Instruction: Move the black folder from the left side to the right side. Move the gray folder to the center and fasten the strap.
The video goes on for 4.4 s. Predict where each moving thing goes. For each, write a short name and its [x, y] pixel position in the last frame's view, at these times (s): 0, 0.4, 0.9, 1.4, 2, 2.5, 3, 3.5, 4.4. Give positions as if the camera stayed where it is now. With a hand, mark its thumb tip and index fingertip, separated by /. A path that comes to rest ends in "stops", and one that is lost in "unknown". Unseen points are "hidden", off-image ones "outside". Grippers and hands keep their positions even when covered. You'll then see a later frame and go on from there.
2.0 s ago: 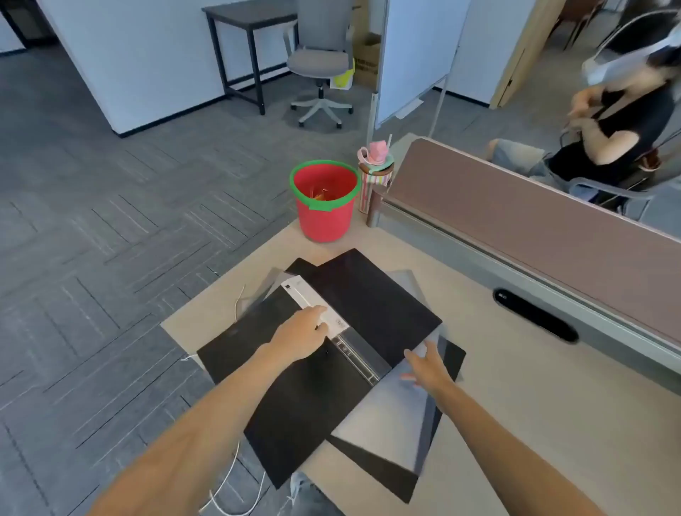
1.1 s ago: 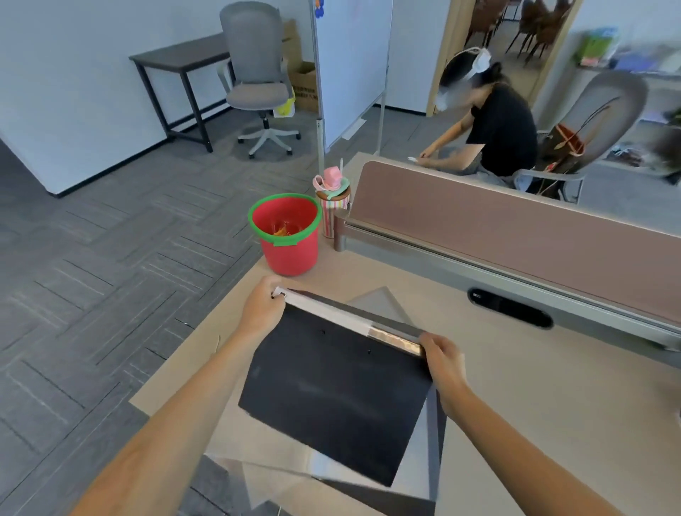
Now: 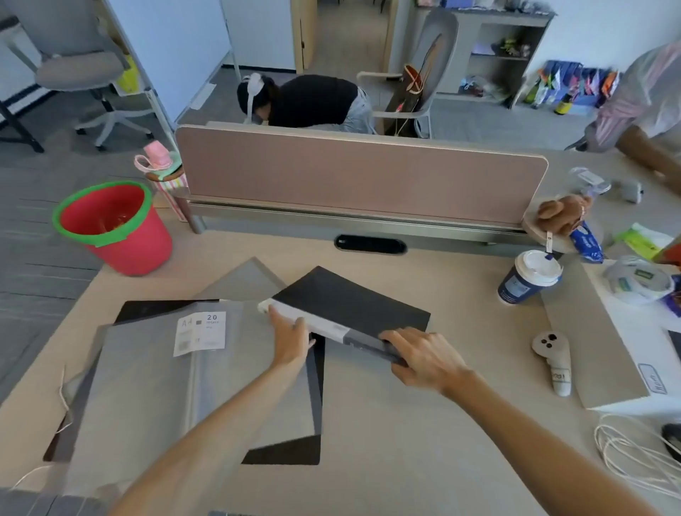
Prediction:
black folder with white spine label: [351, 312] [335, 311] [402, 337] [451, 373] [443, 364] stops
translucent gray folder with strap: [191, 388] [191, 388] [191, 388] [191, 388] [191, 388] [191, 388] [199, 385] [203, 372] [273, 321]
left hand: [302, 320]/[276, 300] [323, 325]/[275, 294] [354, 324]/[349, 289] [406, 356]/[410, 347] [336, 372]/[336, 371] [213, 388]/[209, 376] [198, 391]/[213, 367] [178, 372]/[171, 345] [208, 301]/[207, 291]
right hand: [400, 361]/[387, 341] [371, 359]/[374, 332] [440, 333]/[458, 320] [494, 369]/[497, 363] [397, 354]/[393, 352] [303, 358]/[307, 342] [300, 335]/[313, 332] [271, 324]/[260, 311] [326, 290]/[323, 274]

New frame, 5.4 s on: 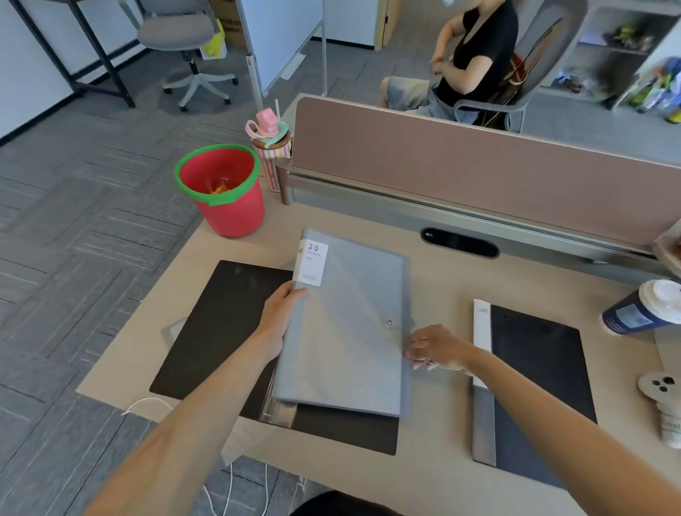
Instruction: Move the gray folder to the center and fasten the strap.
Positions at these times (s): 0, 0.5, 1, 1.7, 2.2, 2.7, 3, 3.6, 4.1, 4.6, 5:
translucent gray folder with strap: [346, 325] [349, 340] [350, 358] stops
left hand: [308, 292]/[310, 284] [311, 308]/[315, 298] [320, 346]/[334, 325] [348, 381]/[369, 347] [351, 379]/[363, 338] stops
right hand: [411, 356]/[409, 353] [436, 356]/[430, 363] [429, 358]/[424, 361] [392, 352]/[383, 351] [387, 343]/[379, 339] [408, 345]/[404, 352] [407, 358]/[405, 367] [380, 353]/[385, 355] [388, 333]/[395, 340] [406, 348]/[400, 342] [393, 347]/[391, 342]

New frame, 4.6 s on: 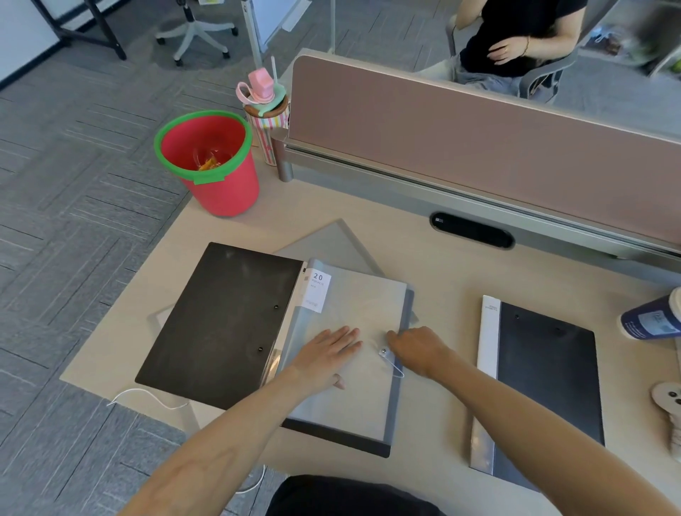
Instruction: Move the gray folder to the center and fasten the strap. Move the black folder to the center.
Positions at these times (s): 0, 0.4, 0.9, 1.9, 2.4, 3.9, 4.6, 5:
translucent gray folder with strap: [348, 354] [347, 354] [348, 353] [349, 351] [344, 355] [563, 416] [547, 405] [547, 405]
black folder with white spine label: [270, 340] [270, 340] [270, 340] [270, 340] [270, 340] [270, 340] [270, 340] [289, 341]
left hand: [345, 375]/[361, 335] [344, 376]/[362, 334] [344, 376]/[361, 335] [334, 361]/[346, 328] [305, 347]/[298, 306] [514, 377]/[510, 368] [382, 363]/[375, 343] [294, 367]/[295, 344]
right hand: [406, 347]/[400, 339] [392, 345]/[391, 339] [397, 343]/[389, 338] [411, 350]/[397, 344] [397, 354]/[407, 332] [630, 424]/[612, 406] [458, 357]/[442, 352] [391, 351]/[399, 333]

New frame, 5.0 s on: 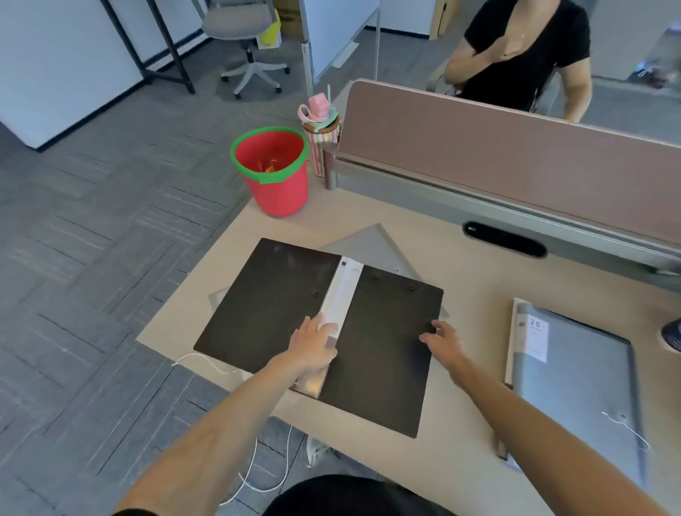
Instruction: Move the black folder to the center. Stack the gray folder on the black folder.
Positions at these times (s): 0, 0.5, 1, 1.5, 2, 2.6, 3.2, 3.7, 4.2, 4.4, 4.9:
translucent gray folder with strap: [577, 392] [577, 392] [577, 392] [577, 392] [577, 392] [577, 392] [596, 413] [567, 399] [459, 361] [447, 356] [465, 360]
black folder with white spine label: [328, 328] [328, 326] [390, 284] [433, 286] [441, 349] [453, 350] [453, 350] [453, 350] [453, 350] hidden hidden
left hand: [334, 345]/[335, 327] [319, 335]/[328, 315] [318, 239]/[324, 236] [400, 245]/[393, 242] [404, 318]/[394, 308] [444, 335]/[449, 323] [547, 381]/[531, 367] [534, 365]/[519, 350] [428, 334]/[430, 327] [419, 327]/[413, 317] [427, 336]/[419, 317]
right hand: [423, 338]/[431, 325] [419, 324]/[424, 312] [450, 277]/[451, 259] [494, 273]/[502, 252] [494, 338]/[495, 325] [575, 371]/[567, 358] [664, 429]/[658, 429] [621, 409]/[617, 400] [521, 355]/[529, 349] [504, 348]/[517, 339] [514, 371]/[523, 359]

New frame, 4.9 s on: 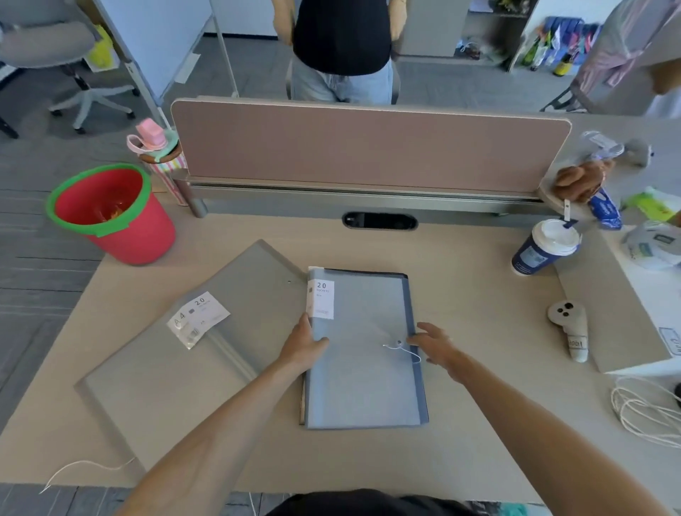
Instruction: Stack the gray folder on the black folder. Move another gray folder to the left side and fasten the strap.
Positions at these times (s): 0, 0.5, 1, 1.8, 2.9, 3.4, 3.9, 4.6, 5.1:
translucent gray folder with strap: [365, 349] [452, 356] [446, 341] stops
translucent gray folder with strap: [208, 356] [208, 356] [208, 356] [208, 356] [218, 348] [219, 300] [230, 259] [244, 355] [237, 361]
left hand: [326, 340]/[317, 322] [409, 339]/[398, 317] [319, 372]/[322, 347] [264, 394]/[267, 357] [218, 389]/[236, 363] [191, 339]/[170, 328] [186, 294]/[182, 277] [194, 364]/[187, 359] [231, 372]/[235, 337]
right hand: [409, 341]/[417, 327] [485, 344]/[490, 337] [394, 325]/[387, 317] [329, 350]/[323, 350] [321, 320]/[321, 323] [310, 286]/[301, 275] [313, 277]/[306, 261] [310, 328]/[305, 339] [298, 341]/[301, 349]

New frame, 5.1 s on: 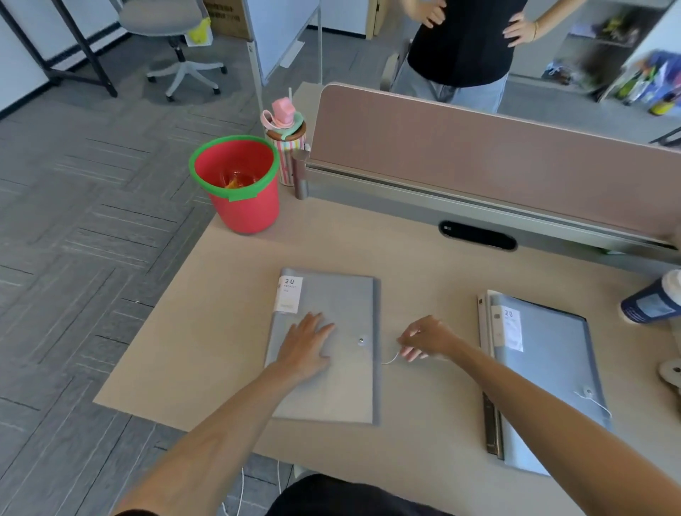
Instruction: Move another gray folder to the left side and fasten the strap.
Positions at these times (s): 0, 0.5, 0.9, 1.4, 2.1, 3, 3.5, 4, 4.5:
left hand: [326, 356]/[331, 323] [340, 364]/[330, 314] [341, 366]/[330, 314] [341, 364]/[330, 314] [341, 362]/[331, 314] [341, 362]/[330, 312] [342, 360]/[330, 312] [340, 361]/[329, 314] [299, 347]/[289, 316]
right hand: [401, 341]/[404, 349] [366, 346]/[360, 353] [356, 333]/[349, 338] [385, 332]/[380, 342] [359, 342]/[364, 340] [378, 330]/[377, 332] [384, 354]/[380, 350] [371, 344]/[373, 347] [385, 332]/[375, 322]

